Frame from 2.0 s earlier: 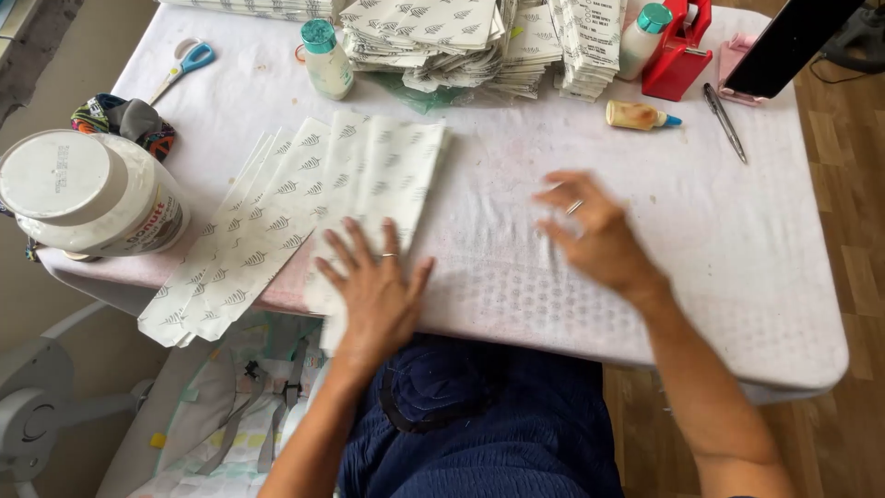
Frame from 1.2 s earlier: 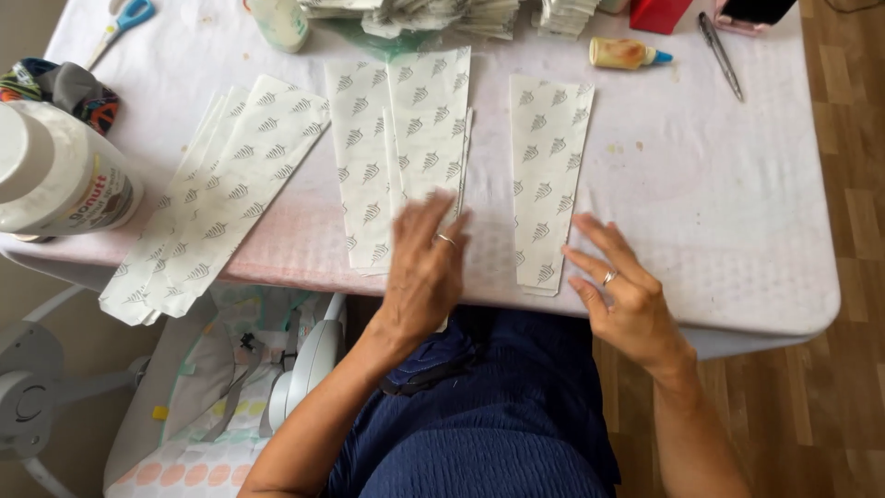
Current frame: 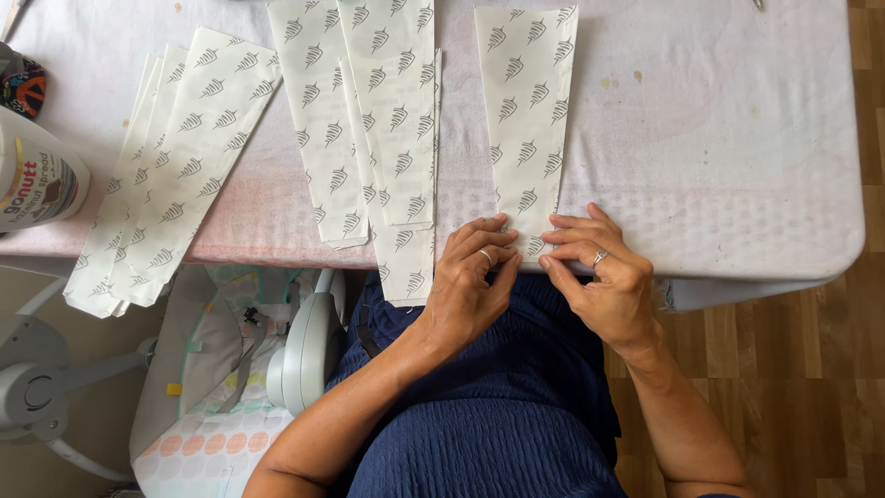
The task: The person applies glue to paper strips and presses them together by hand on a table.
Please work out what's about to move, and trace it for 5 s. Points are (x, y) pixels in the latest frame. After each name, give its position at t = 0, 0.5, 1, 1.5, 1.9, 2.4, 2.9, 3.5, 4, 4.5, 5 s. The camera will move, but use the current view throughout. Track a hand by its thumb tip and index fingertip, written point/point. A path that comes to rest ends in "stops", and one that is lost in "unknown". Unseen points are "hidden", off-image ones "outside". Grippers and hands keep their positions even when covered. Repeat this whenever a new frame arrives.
leaf-printed tapered paper strip: (527, 131) (527, 126) (534, 134) (751, 135) (759, 126) (759, 126) (759, 126) (759, 126) (759, 126) (853, 135) (850, 137)
leaf-printed tapered paper strip: (393, 97) (393, 97) (393, 97) (505, 92) (543, 96) (563, 134) (561, 133) (561, 131) (573, 133) (738, 137) (747, 143)
left hand: (521, 252)/(514, 253) (508, 257)/(516, 247) (488, 258)/(511, 234) (503, 240)/(546, 182) (556, 252)/(559, 203) (550, 271)/(549, 259) (553, 254)/(547, 254) (543, 256)/(546, 248) (561, 261)/(584, 214) (709, 261)/(732, 220) (731, 265)/(748, 223)
right hand: (538, 253)/(549, 259) (546, 256)/(548, 250) (527, 255)/(528, 225) (728, 247)/(730, 219) (573, 237)/(569, 208) (570, 266)/(573, 258) (568, 253)/(578, 256) (575, 250)/(578, 244) (697, 239)/(698, 219) (831, 255)/(836, 234) (832, 259)/(832, 239)

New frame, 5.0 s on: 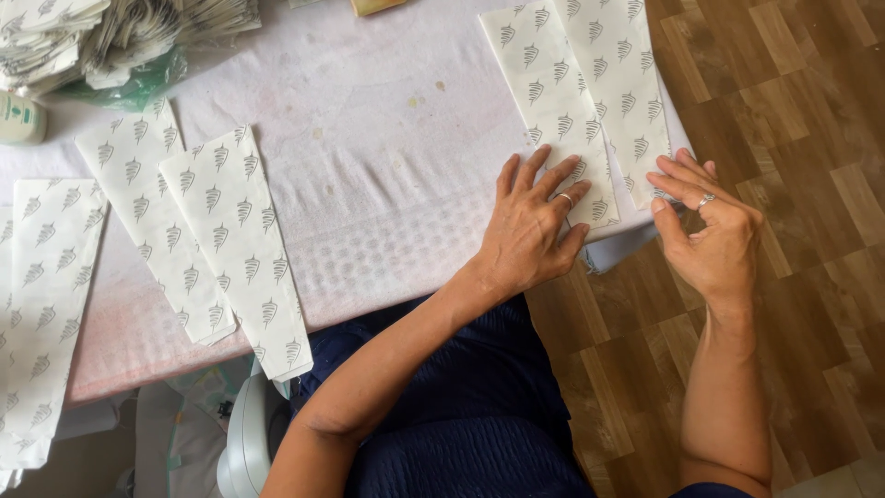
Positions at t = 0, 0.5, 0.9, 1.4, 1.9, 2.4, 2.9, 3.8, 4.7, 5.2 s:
leaf-printed tapered paper strip: (239, 249) (239, 249) (239, 249) (250, 230) (326, 183) (330, 179) (335, 176) (384, 156) (516, 118) (516, 118)
leaf-printed tapered paper strip: (152, 217) (152, 217) (152, 217) (152, 217) (152, 217) (152, 217) (152, 217) (152, 217) (152, 217) (261, 183)
left hand: (584, 227)/(584, 184) (589, 225)/(590, 181) (589, 231)/(590, 175) (288, 298)/(269, 240) (362, 291)/(354, 278) (377, 301)/(373, 294) (381, 286)/(375, 284) (423, 274)/(422, 225) (465, 238)/(471, 201) (302, 274)/(294, 233)
right hand: (660, 195)/(651, 177) (664, 195)/(653, 177) (666, 192)/(659, 176) (574, 218)/(572, 195) (383, 310)/(380, 293) (390, 296)/(395, 287) (388, 283)/(399, 283) (558, 217)/(555, 193) (601, 216)/(603, 200) (493, 227)/(492, 210)

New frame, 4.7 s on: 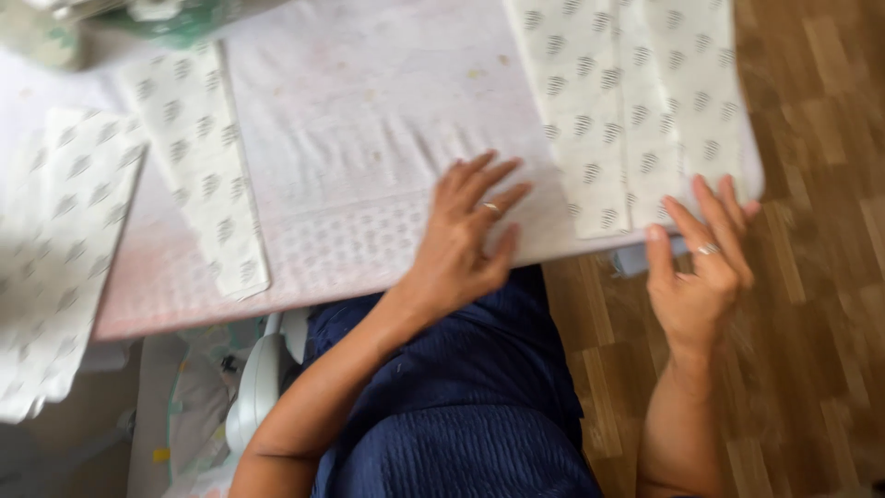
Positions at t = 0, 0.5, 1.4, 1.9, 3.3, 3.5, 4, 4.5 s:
leaf-printed tapered paper strip: (198, 166) (307, 142) (388, 143) (397, 144) (513, 116) (525, 113) stops
leaf-printed tapered paper strip: (72, 242) (72, 242) (72, 242) (72, 242) (72, 242) (72, 242) (154, 228) (327, 128)
leaf-printed tapered paper strip: hidden hidden hidden hidden hidden hidden (73, 230) (250, 131)
left hand: (515, 225)/(529, 188) (338, 241)/(337, 198) (412, 275)/(407, 270) (402, 264)/(400, 262) (530, 240)/(539, 198) (366, 218)/(359, 182) (95, 280)/(34, 246) (284, 170)/(221, 141)
right hand: (659, 221)/(665, 205) (550, 218)/(553, 200) (420, 271)/(425, 270) (427, 261)/(435, 261) (590, 227)/(604, 203) (602, 226)/(603, 214) (523, 209)/(524, 200) (340, 285)/(307, 243)

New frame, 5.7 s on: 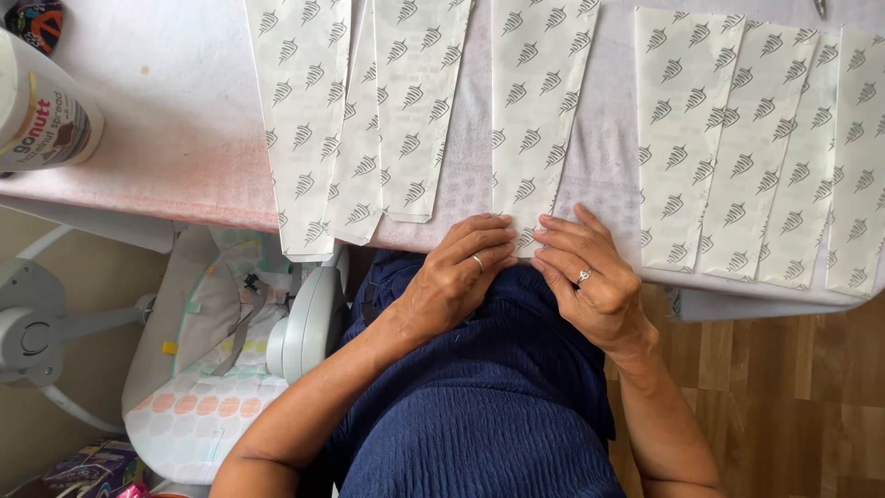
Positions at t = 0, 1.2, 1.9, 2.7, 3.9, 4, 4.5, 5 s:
leaf-printed tapered paper strip: (536, 118) (541, 119) (638, 130) stops
leaf-printed tapered paper strip: (418, 94) (418, 94) (418, 94) (516, 102) (578, 128) stops
leaf-printed tapered paper strip: (359, 138) (359, 138) (359, 138) (359, 138) (359, 138) (359, 138) (359, 138) (399, 105)
left hand: (518, 254)/(516, 250) (509, 246)/(522, 196) (603, 258)/(616, 209) (500, 210)/(517, 164) (555, 257)/(553, 251) (558, 251)/(552, 246) (542, 248)/(545, 238) (440, 205)/(410, 161)
right hand: (530, 254)/(536, 255) (610, 246)/(604, 233) (666, 261)/(683, 240) (611, 259)/(614, 243) (572, 256)/(577, 253) (573, 252)/(579, 253) (577, 251)/(578, 248) (581, 253)/(564, 242)

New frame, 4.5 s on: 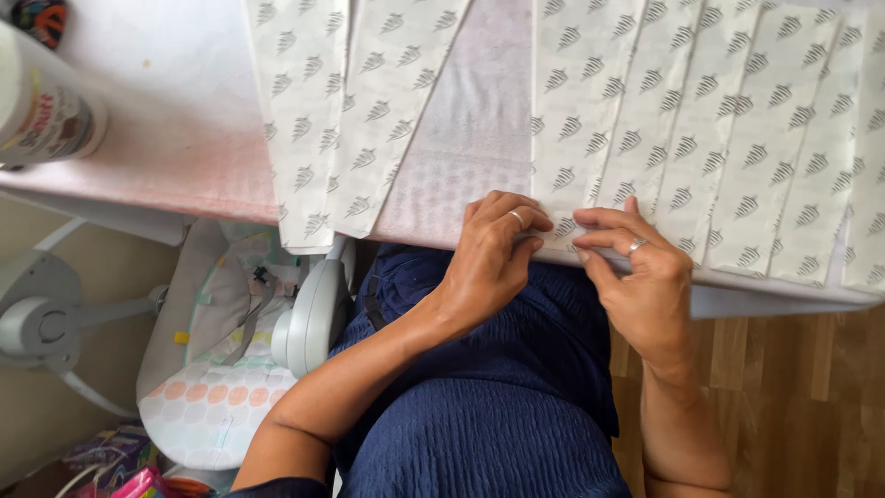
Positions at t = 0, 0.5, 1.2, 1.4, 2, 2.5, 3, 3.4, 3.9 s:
leaf-printed tapered paper strip: (387, 100) (392, 96) (494, 100) (493, 104) (494, 108) (495, 110) (507, 114) stops
leaf-printed tapered paper strip: (304, 113) (304, 113) (304, 113) (304, 113) (304, 113) (304, 113) (304, 102) (446, 83) (443, 99)
left hand: (541, 242)/(544, 232) (438, 198)/(407, 153) (525, 201)/(521, 159) (514, 217)/(509, 201) (484, 244)/(480, 240) (471, 231)/(479, 221) (333, 211)/(332, 151) (442, 177)/(451, 132) (415, 230)/(415, 213)
right hand: (576, 245)/(577, 242) (581, 247)/(563, 236) (586, 249)/(561, 234) (584, 245)/(561, 230) (498, 245)/(503, 239) (502, 233)/(508, 231) (507, 234)/(497, 225) (509, 238)/(496, 226) (454, 233)/(449, 219)

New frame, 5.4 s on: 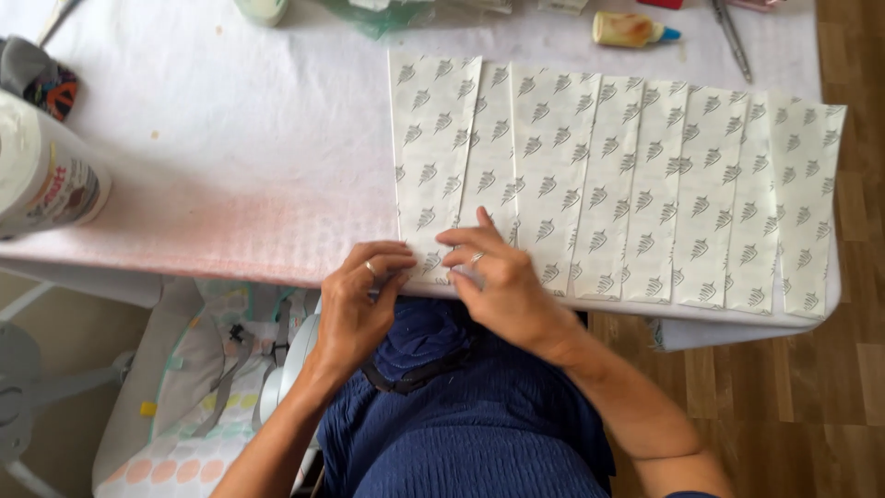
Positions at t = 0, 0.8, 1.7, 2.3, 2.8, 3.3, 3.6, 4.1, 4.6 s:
leaf-printed tapered paper strip: (806, 205) (806, 205) (822, 205) stops
glue bottle with blue nozzle: (629, 30) (750, 49) outside outside outside outside outside outside outside
left hand: (406, 275)/(416, 266) (591, 247)/(619, 250) (787, 318)/(781, 300) (772, 331)/(788, 297) (768, 327)/(781, 298) (790, 333)/(785, 300) (803, 319)/(793, 296) (766, 288)/(787, 294) (767, 288)/(786, 294)
right hand: (446, 271)/(446, 266) (717, 61)/(742, 25) outside (884, 341)/outside (872, 341)/outside (879, 343)/outside outside outside outside

